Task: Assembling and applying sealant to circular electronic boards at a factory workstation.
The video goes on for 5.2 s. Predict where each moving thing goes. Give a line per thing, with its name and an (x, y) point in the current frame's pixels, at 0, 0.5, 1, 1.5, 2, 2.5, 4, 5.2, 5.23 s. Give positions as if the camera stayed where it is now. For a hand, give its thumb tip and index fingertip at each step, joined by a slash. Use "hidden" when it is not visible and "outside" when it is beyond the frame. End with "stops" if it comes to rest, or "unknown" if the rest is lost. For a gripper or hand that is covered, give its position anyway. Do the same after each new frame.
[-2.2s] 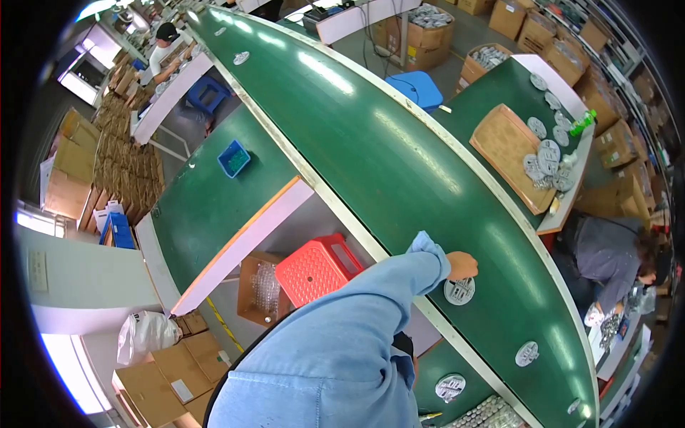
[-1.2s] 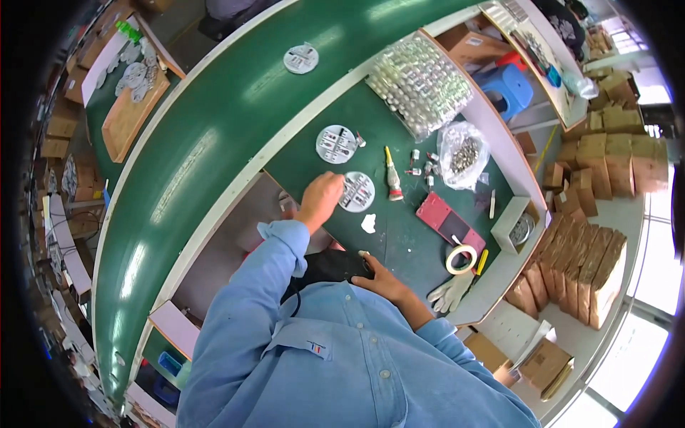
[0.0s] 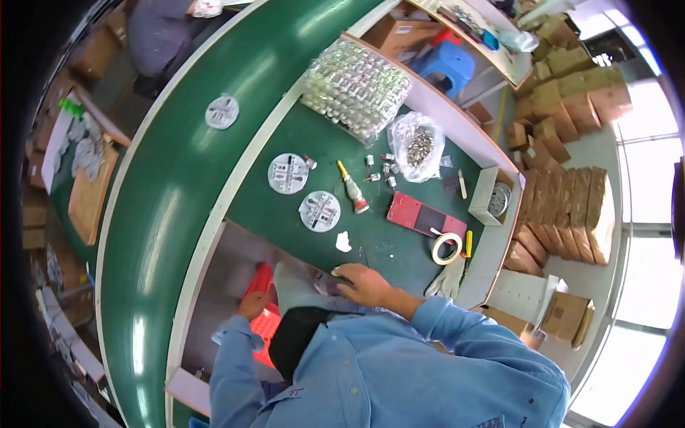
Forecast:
round grey plastic board: (320, 211) (320, 211) (320, 211) (320, 211) (320, 211) (341, 167) (343, 162) stops
round grey plastic board: (222, 112) (222, 112) (222, 112) (222, 112) (222, 112) (215, 136) (306, 226) (307, 217) (308, 217)
small silver motor with wires: (311, 163) (311, 163) (311, 163) (311, 163) (311, 163) (311, 163) (330, 240) hidden hidden
red plastic stool: (263, 316) (261, 321) (263, 330) (277, 304) (302, 261) hidden hidden hidden hidden
left hand: (266, 292)/(270, 299) (301, 305)/(300, 302) (305, 300)/(306, 299) (295, 243)/(297, 241) (257, 273)/(266, 259) (220, 142)/(214, 117) (295, 239)/(295, 203) (293, 228)/(292, 207) (292, 229)/(292, 209)
right hand: (342, 295)/(332, 273) (341, 289)/(326, 276) (335, 289)/(319, 277) (337, 283)/(326, 272) (320, 248)/(334, 226) (329, 184)/(338, 167) (328, 243)/(331, 234) (319, 223)/(318, 212) (338, 212)/(338, 203)

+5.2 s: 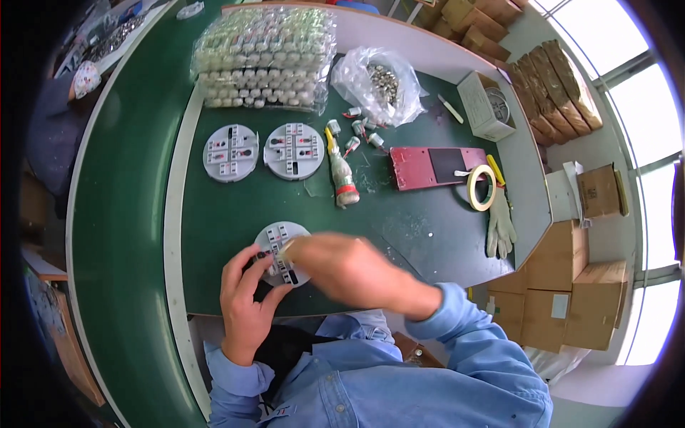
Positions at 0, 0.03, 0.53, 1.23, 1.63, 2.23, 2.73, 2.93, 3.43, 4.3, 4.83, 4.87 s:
round grey plastic board: (284, 255) (285, 255) (287, 253) (283, 240) (281, 244) (285, 244) (285, 236) (285, 245) (285, 239) stops
sealant tube with yellow nozzle: (340, 171) (340, 171) (340, 171) (340, 171) (340, 171) (340, 159) (288, 263) (312, 246) (312, 227) (347, 207) stops
small silver motor with wires: hidden hidden (270, 271) (268, 261) (269, 263) (271, 261) (269, 267) (267, 269) (268, 261) (273, 259) stops
left hand: (278, 281)/(257, 253) (278, 282)/(259, 256) (280, 275)/(266, 264) (279, 267)/(265, 253) (273, 272)/(262, 257) (274, 270)/(261, 254) (285, 273)/(259, 240) (286, 274)/(257, 238) (286, 273)/(260, 235) (298, 240)/(294, 229) (275, 263)/(261, 230) (269, 269)/(251, 234)
right hand: (307, 253)/(297, 238) (325, 221)/(318, 206) (381, 94)/(383, 89) (298, 246)/(300, 236) (296, 255)/(294, 242) (346, 183)/(353, 155) (281, 275)/(271, 246) (292, 264)/(287, 233) (299, 243)/(295, 212) (297, 267)/(296, 202) stops

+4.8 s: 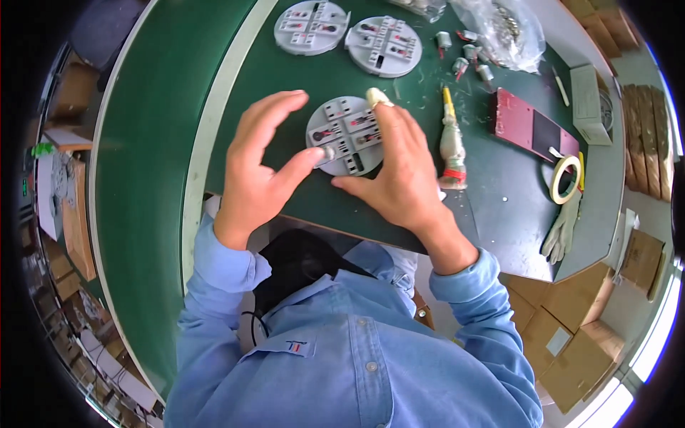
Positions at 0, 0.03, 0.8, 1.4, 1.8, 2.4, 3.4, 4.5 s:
round grey plastic board: (346, 136) (345, 136) (324, 159) (321, 162) (321, 161) (322, 163) (129, 151) (129, 151)
round grey plastic board: hidden hidden hidden hidden hidden hidden (172, 19) (286, 157)
left hand: (322, 161)/(319, 116) (313, 166)/(305, 118) (304, 136)/(312, 137) (293, 135)/(308, 137) (288, 136)/(302, 138) (288, 138)/(302, 140) (146, 108)/(135, 92) (239, 161)/(235, 149)
right hand: (342, 181)/(371, 100) (344, 181)/(374, 100) (402, 161)/(411, 132) (404, 148)/(410, 131) (405, 148)/(407, 134) (404, 149)/(408, 137) (409, 151)/(410, 142) (458, 66)/(449, 51)

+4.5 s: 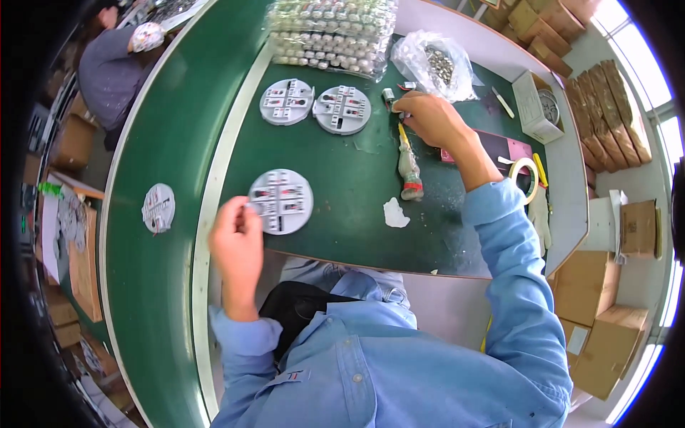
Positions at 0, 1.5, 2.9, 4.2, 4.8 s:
round grey plastic board: (280, 201) (295, 194) (300, 187) stops
sealant tube with yellow nozzle: (408, 165) (408, 165) (366, 150) (365, 168) (365, 168)
small silver motor with wires: (404, 111) (279, 212) (289, 201) stops
left hand: (244, 210)/(240, 201) (307, 226)/(265, 184) (303, 220)/(276, 179) (292, 204)/(280, 194) (295, 207)/(282, 195)
right hand: (408, 114)/(399, 103) (298, 217)/(277, 203) (334, 192)/(345, 165) (344, 173)/(342, 163) (324, 197)/(318, 177)

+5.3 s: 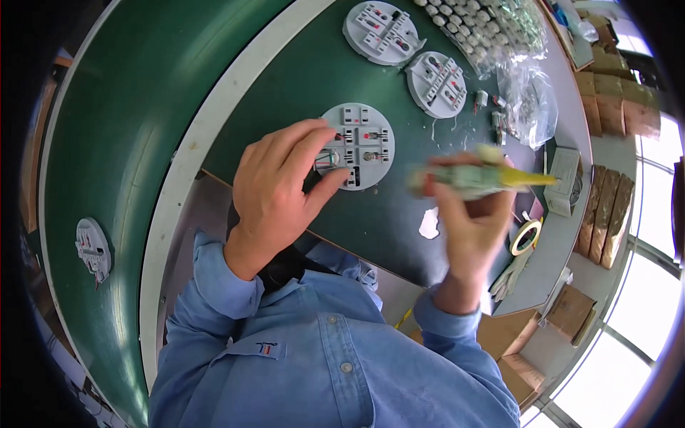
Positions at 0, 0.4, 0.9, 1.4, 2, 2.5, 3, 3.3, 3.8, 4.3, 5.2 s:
round grey plastic board: (354, 147) (355, 148) (362, 136) (340, 139) (376, 167) (368, 164) (361, 164) (362, 165) (368, 165) (226, 85) hidden
sealant tube with yellow nozzle: (471, 179) (400, 170) (463, 161) (474, 172) stops
left hand: (339, 174)/(334, 136) (333, 171)/(332, 137) (363, 160)/(371, 133) (360, 158)/(366, 152) (361, 187)/(364, 137) (337, 151)/(340, 133) (328, 148)/(334, 128) (333, 148)/(337, 129) (336, 147)/(341, 131) (195, 121)/(179, 85) outside
right hand: (441, 181)/(476, 150) (370, 168)/(398, 137) (442, 180)/(476, 157) (333, 182)/(378, 111) (431, 155)/(388, 153) (436, 144)/(389, 163) (437, 142)/(391, 172) (438, 143)/(393, 174) (439, 141)/(393, 169) (429, 144)/(383, 154) (383, 179)/(372, 168)

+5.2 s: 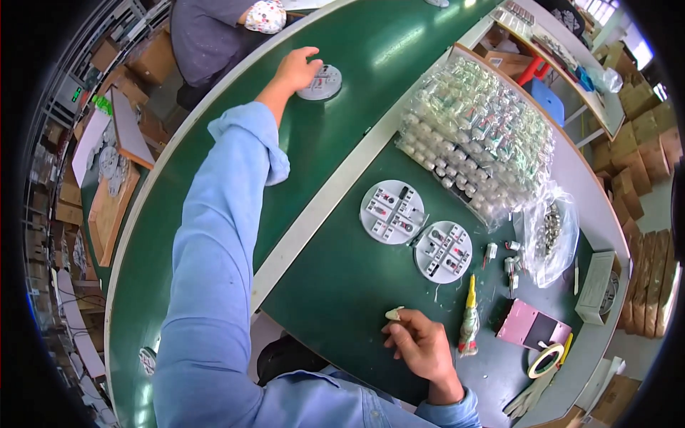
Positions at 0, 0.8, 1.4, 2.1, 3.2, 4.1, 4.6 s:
round grey plastic board: (319, 81) (368, 335) (378, 304) (376, 313) (368, 306) (357, 328) (385, 339)
small silver motor with wires: hidden (518, 252) hidden hidden (351, 311) (349, 306) (348, 303)
left hand: (316, 57)/(315, 50) (319, 296)/(328, 286) (366, 310)/(366, 293) (367, 335)/(353, 295) (361, 326)/(357, 287) (352, 320)/(353, 304) (342, 310)/(341, 297)
right hand: (394, 326)/(389, 316) (518, 262)/(519, 250) (523, 234)/(531, 236) (438, 338)/(448, 327) (362, 324)/(354, 308) (361, 333)/(367, 296) (481, 290)/(496, 275)

